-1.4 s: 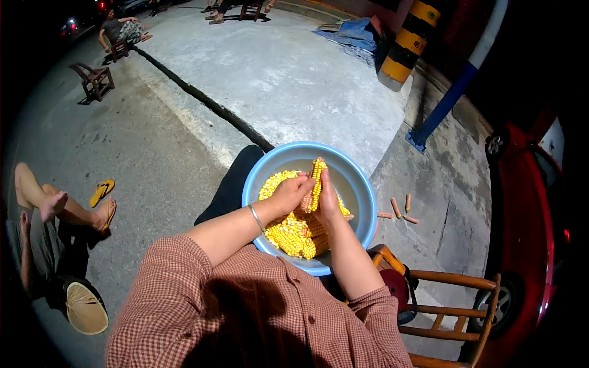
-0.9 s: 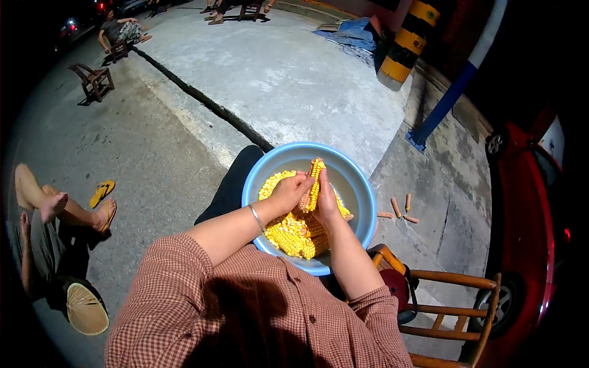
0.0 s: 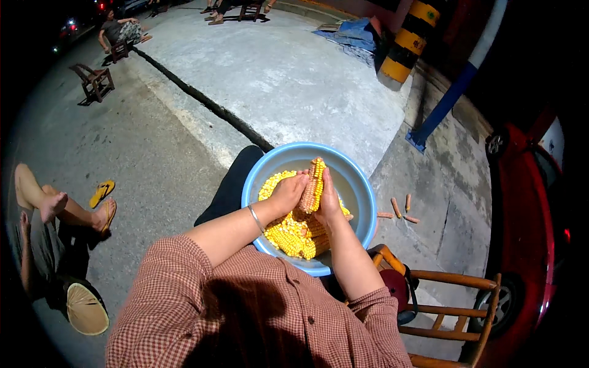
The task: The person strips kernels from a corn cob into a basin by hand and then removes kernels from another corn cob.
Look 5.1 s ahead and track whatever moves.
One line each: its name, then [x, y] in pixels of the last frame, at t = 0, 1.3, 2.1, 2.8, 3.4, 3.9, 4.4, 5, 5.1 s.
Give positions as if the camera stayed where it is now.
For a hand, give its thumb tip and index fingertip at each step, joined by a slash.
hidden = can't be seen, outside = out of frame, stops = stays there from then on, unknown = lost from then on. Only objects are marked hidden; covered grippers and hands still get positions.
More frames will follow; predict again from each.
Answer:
left hand: [306, 178]/[309, 180] [306, 175]/[311, 179] [306, 170]/[314, 178] [305, 173]/[311, 182] [307, 173]/[313, 182] [306, 170]/[312, 180] [303, 168]/[312, 178] [311, 181]/[318, 188] [315, 183]/[319, 190]
right hand: [328, 169]/[306, 170] [327, 170]/[306, 171] [325, 168]/[306, 170] [319, 171]/[303, 173] [319, 172]/[306, 171] [314, 174]/[304, 171] [315, 173]/[303, 171] [343, 166]/[324, 166] [341, 167]/[322, 167]

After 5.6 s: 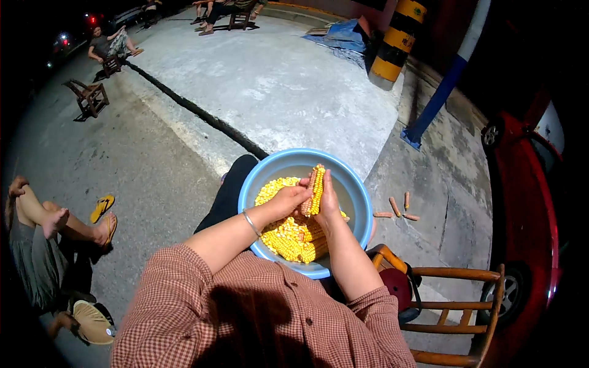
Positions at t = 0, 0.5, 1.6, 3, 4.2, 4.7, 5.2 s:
partly shelled yellow corn cob: [314, 190] [312, 191] [314, 191] [309, 189] [309, 187] [302, 193] [301, 194]
left hand: [309, 193]/[315, 199] [310, 191]/[316, 194] [306, 184]/[314, 192] [303, 180]/[308, 190] [293, 170]/[298, 170] [300, 177]/[306, 180] [294, 174]/[302, 185]
right hand: [330, 171]/[308, 177] [326, 172]/[306, 177] [332, 171]/[308, 175] [316, 176]/[300, 178] [317, 175]/[300, 175] [310, 177]/[295, 180] [310, 177]/[293, 189]

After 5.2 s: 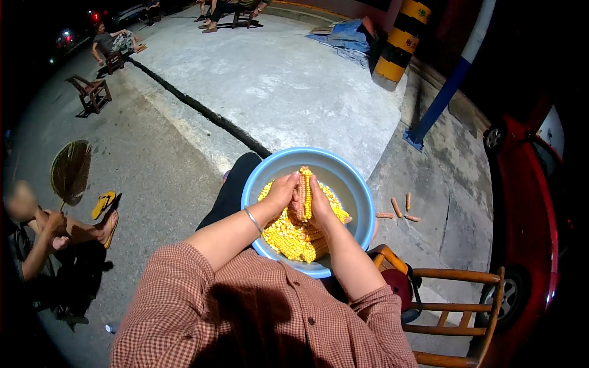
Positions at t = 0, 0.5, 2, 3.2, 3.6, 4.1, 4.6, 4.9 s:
partly shelled yellow corn cob: [305, 193] [302, 195] [320, 185] stops
left hand: [299, 173]/[305, 185] [301, 171]/[307, 184] [299, 172]/[308, 177] [311, 196]/[310, 198] [310, 191]/[312, 191] [311, 191]/[311, 197] [305, 182]/[309, 194] [312, 190]/[310, 196]
right hand: [314, 177]/[296, 188] [311, 177]/[295, 192] [336, 170]/[315, 171] [334, 173]/[322, 174] [337, 174]/[326, 174] [330, 173]/[318, 173] [339, 171]/[320, 170] [336, 171]/[317, 170]

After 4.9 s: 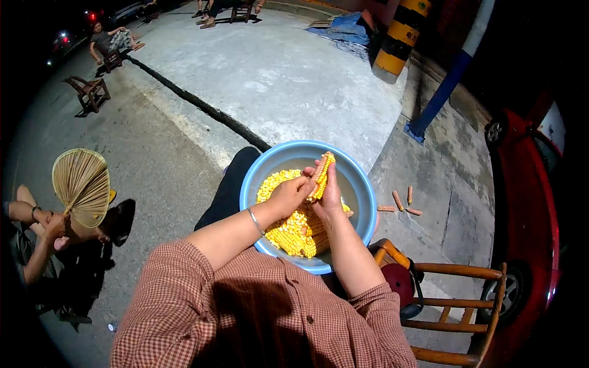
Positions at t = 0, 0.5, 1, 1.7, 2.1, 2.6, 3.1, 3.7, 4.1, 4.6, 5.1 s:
partly shelled yellow corn cob: [320, 177] [316, 178] [314, 178] [316, 178] [315, 178] [312, 179] [313, 179] [313, 180] [310, 178] [298, 166] [299, 168]
left hand: [312, 184]/[310, 190] [308, 183]/[307, 187] [310, 183]/[311, 187] [311, 184]/[313, 188] [309, 179]/[312, 183] [307, 176]/[313, 181] [309, 179]/[314, 182] [309, 181]/[312, 185] [303, 171]/[314, 181] [288, 160]/[303, 175] [290, 160]/[305, 174]
right hand: [335, 164]/[316, 163] [328, 167]/[309, 164] [327, 165]/[307, 166] [326, 165]/[309, 166] [327, 165]/[308, 166] [327, 166]/[309, 166] [327, 165]/[308, 166] [324, 166]/[306, 167] [323, 166]/[307, 165] [291, 186]/[296, 167] [293, 185]/[298, 165]

